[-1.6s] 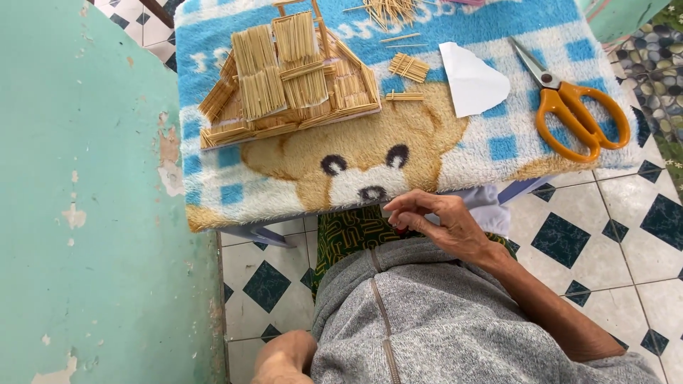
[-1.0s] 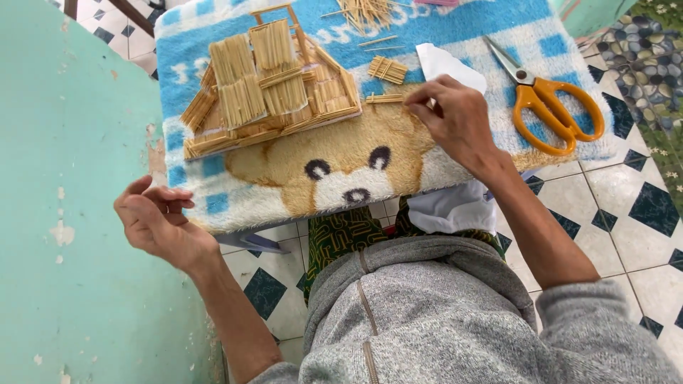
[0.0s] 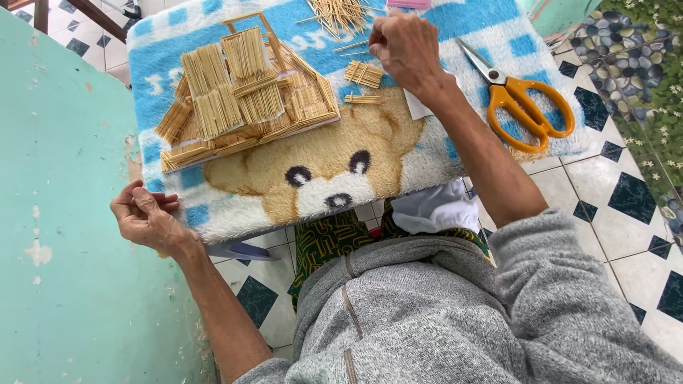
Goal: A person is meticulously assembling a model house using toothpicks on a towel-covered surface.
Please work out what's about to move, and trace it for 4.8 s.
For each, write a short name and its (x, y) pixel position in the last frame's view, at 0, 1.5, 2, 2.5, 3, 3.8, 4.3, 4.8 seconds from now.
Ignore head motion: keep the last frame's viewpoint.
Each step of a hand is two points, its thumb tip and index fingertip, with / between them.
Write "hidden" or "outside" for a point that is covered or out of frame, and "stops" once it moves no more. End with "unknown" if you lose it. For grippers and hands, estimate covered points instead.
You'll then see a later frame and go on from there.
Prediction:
left hand: (135, 188)/(141, 187) (138, 190)/(148, 185) (141, 188)/(148, 181) (145, 186)/(151, 181) (149, 186)/(154, 180) stops
right hand: (373, 47)/(375, 48) (360, 69)/(362, 69) (331, 115)/(334, 101) (332, 118)/(335, 102) (332, 117)/(337, 105) (336, 119)/(338, 109) stops

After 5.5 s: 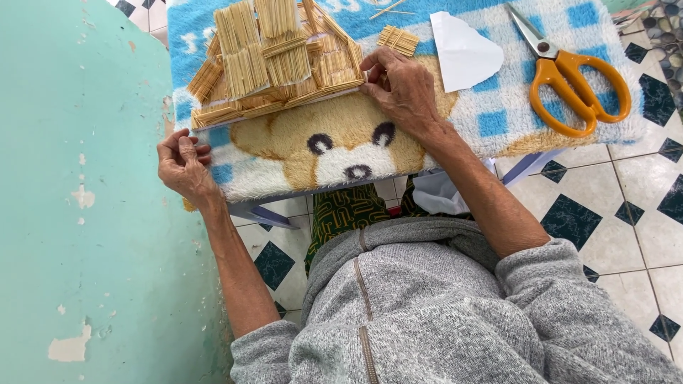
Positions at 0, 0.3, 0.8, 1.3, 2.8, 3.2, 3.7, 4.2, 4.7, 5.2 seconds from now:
toothpick model house: (273, 63) (273, 63) (273, 63) (273, 63) (273, 63) (276, 64) (276, 67) (276, 74) (275, 83) (269, 89)
left hand: (181, 139)/(187, 134) (181, 138)/(187, 133) (179, 139)/(186, 135) (180, 140)/(185, 133) (177, 138)/(177, 130) (185, 137)/(175, 126) (176, 133)/(168, 119) (162, 104)/(155, 100) (160, 82)/(159, 77) (156, 71)/(156, 66)
right hand: (362, 86)/(365, 72) (362, 84)/(365, 73) (362, 85)/(364, 71) (360, 85)/(364, 72) (369, 66)/(371, 37) (376, 57)/(362, 23) (379, 72)/(363, 33) (377, 112)/(358, 67) (372, 135)/(352, 93) (362, 148)/(341, 108)

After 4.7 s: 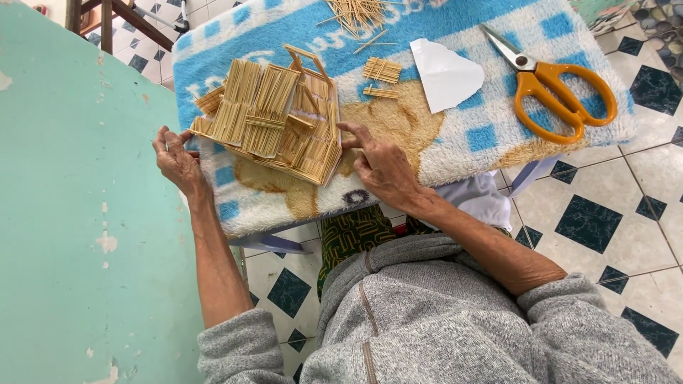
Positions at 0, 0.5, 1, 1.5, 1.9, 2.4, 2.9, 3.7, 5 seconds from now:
left hand: (167, 132)/(167, 127) (163, 123)/(164, 118) (163, 118)/(165, 112) (159, 122)/(165, 116) (158, 124)/(166, 113) (163, 124)/(167, 112) (161, 124)/(168, 113) (163, 127)/(172, 116) (169, 127)/(173, 113)
right hand: (363, 160)/(338, 124) (355, 174)/(330, 139) (348, 176)/(324, 149) (345, 175)/(324, 151) (342, 175)/(321, 152) (341, 177)/(319, 154) stops

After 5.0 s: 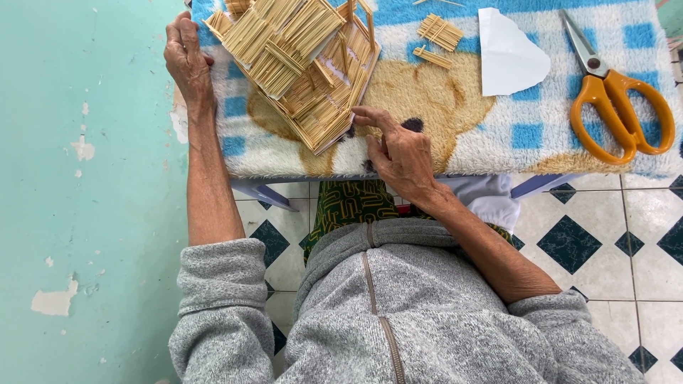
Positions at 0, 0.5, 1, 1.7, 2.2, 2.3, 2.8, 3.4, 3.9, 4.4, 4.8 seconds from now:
toothpick model house: (296, 64) (298, 65) (299, 62) (315, 58) (311, 53) (314, 53) (319, 59) (324, 43) stops
left hand: (184, 28)/(190, 14) (189, 30)/(192, 13) (190, 31)/(193, 15) (216, 45)/(209, 32) (205, 45)/(202, 25) (207, 44)/(205, 27) (182, 33)/(204, 47) (198, 64)/(201, 60) (204, 85)/(205, 83) (202, 86)/(207, 86) (204, 86)/(211, 85)
right hand: (369, 136)/(356, 111) (369, 135)/(356, 111) (368, 139)/(352, 113) (363, 141)/(351, 116) (294, 162)/(311, 109) (298, 155)/(311, 109) (360, 137)/(371, 92) (425, 99)/(413, 64) (431, 87)/(425, 48) (424, 78)/(429, 44) (424, 80)/(430, 47)

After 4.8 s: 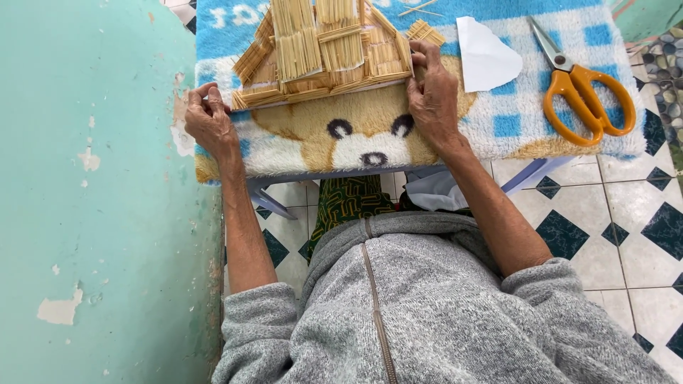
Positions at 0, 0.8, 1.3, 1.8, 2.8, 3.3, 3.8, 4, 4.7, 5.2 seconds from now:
toothpick roof panel with crossbar: (339, 31) (339, 31) (339, 31) (339, 24) (339, 26) (458, 9) outside outside outside outside
left hand: (210, 87)/(215, 87) (210, 87)/(215, 85) (207, 85)/(212, 83) (207, 82)/(214, 82) (209, 83)/(214, 81) (209, 80)/(214, 77) (195, 81)/(198, 71) (305, 90)/(308, 81) (471, 126)/(486, 116) (462, 77)/(466, 82)
right hand: (408, 74)/(411, 44) (418, 69)/(420, 45) (377, 14)/(377, 1) outside (349, 7)/outside unknown

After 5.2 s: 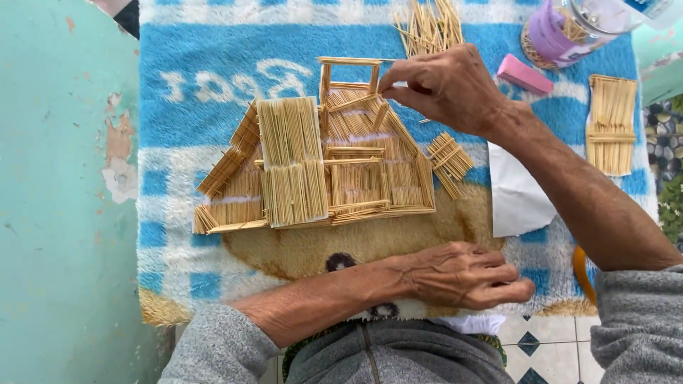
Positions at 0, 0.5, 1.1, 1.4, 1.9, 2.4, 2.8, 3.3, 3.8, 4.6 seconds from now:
thin toothpick beam: (353, 102) (353, 102) (352, 110) (355, 106) (410, 79) (355, 107) (351, 106) (346, 103) (346, 104) (352, 103)
left hand: (516, 280)/(519, 287) (510, 270)/(517, 280) (504, 265)/(514, 279) (504, 264)/(514, 279) (509, 266)/(514, 274) (507, 256)/(513, 269) (503, 252)/(512, 267) stops
right hand: (382, 94)/(382, 90) (386, 89)/(358, 91) (373, 94)/(370, 97) (379, 94)/(371, 94) (431, 76)/(436, 77) (374, 98)/(384, 96) (368, 97)/(380, 97) (364, 92)/(379, 96) (368, 88)/(376, 96) (358, 102)/(371, 93)

